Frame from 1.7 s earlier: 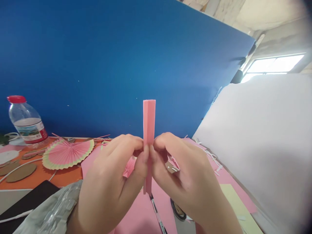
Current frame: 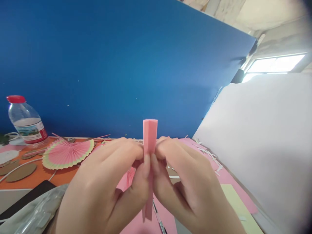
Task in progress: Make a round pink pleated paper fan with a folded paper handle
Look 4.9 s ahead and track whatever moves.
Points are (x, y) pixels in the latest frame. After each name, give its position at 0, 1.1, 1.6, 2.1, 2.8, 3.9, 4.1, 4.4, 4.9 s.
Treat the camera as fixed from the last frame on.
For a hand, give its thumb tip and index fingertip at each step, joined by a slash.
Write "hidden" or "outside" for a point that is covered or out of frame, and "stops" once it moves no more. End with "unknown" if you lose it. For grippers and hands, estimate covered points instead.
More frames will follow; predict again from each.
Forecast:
folded pink paper strip: (150, 166) (153, 187) (153, 198) (158, 158) (154, 150) (153, 145) (159, 139) (156, 143) (158, 147)
left hand: (142, 158)/(138, 179) (152, 164)/(149, 200) unknown
right hand: (156, 161)/(177, 184) (160, 157)/(171, 185) (151, 154)/(173, 179) (159, 157)/(157, 156) (160, 137)/(164, 148) (157, 135)/(161, 152) (154, 140)/(163, 153) (157, 144)/(161, 153) (163, 131)/(171, 150)

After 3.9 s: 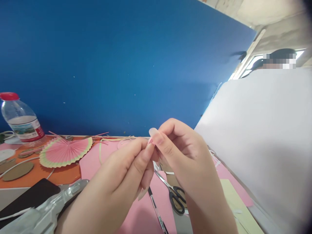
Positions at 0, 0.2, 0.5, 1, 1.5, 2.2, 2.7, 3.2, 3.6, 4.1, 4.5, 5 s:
folded pink paper strip: (150, 141) (157, 134) (154, 138) (155, 143) (154, 137) (159, 141) (155, 139) (154, 138) (159, 132) (159, 130) (159, 128) (162, 123)
left hand: (152, 151)/(152, 167) (155, 148)/(156, 163) (155, 147)/(158, 169) (158, 149)/(163, 176) (157, 148)/(160, 177) (158, 154)/(167, 184) (157, 152)/(156, 173) (157, 150)/(158, 170) (154, 149)/(151, 177) (154, 149)/(153, 175) (154, 148)/(157, 181) (151, 147)/(148, 176)
right hand: (154, 130)/(159, 148) (152, 135)/(161, 149) (155, 140)/(158, 149) (161, 126)/(169, 146) (160, 123)/(168, 145) (160, 126)/(170, 148) (158, 128)/(164, 151) (155, 129)/(163, 151) (155, 129)/(162, 149) (155, 128)/(162, 149) stops

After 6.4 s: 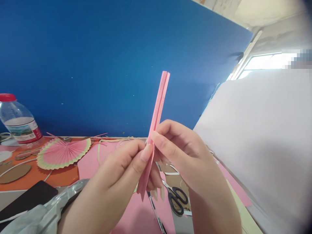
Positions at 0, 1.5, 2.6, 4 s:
folded pink paper strip: (154, 130) (161, 122) (156, 122) (152, 123)
left hand: (150, 147)/(153, 176) (151, 146)/(154, 172) (146, 144)/(146, 168) unknown
right hand: (151, 131)/(159, 148) (152, 126)/(160, 145) (151, 129)/(153, 146) (145, 131)/(155, 145)

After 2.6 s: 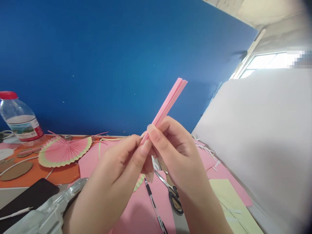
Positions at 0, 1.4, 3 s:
right hand: (153, 127)/(155, 144) (146, 129)/(157, 143) (156, 124)/(161, 140)

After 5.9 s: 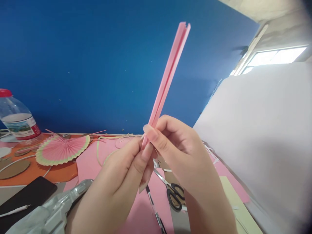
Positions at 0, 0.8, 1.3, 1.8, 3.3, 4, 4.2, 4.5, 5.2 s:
folded pink paper strip: (164, 90) (171, 86) (185, 84) (184, 83) (181, 85) (202, 88) (184, 95) (179, 97) (176, 79)
left hand: (149, 145)/(148, 171) (144, 142)/(149, 167) (146, 143)/(145, 172) (146, 142)/(146, 176) (147, 147)/(153, 172) (145, 142)/(150, 153) (149, 143)/(155, 152) (148, 143)/(160, 148) (147, 144)/(155, 155)
right hand: (144, 130)/(157, 146) (153, 123)/(155, 142) (150, 123)/(159, 145) (150, 123)/(157, 145) (149, 121)/(158, 145) (155, 116)/(165, 143) (158, 115)/(170, 142) (156, 120)/(170, 144) (150, 125)/(162, 145)

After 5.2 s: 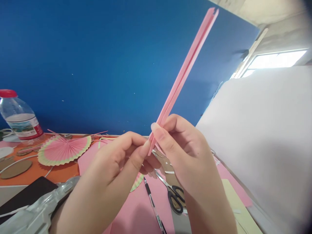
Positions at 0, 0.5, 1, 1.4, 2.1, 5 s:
folded pink paper strip: (180, 82) (179, 82) (176, 95) (196, 81) (174, 137) (149, 188)
left hand: (151, 145)/(159, 156) (153, 144)/(162, 154) (155, 151)/(164, 150) (150, 153)/(165, 153) (158, 156)/(156, 171) unknown
right hand: (154, 126)/(166, 146) (154, 125)/(164, 147) (157, 122)/(169, 146) (164, 116)/(173, 138) (156, 143)/(154, 163) (154, 181)/(153, 191)

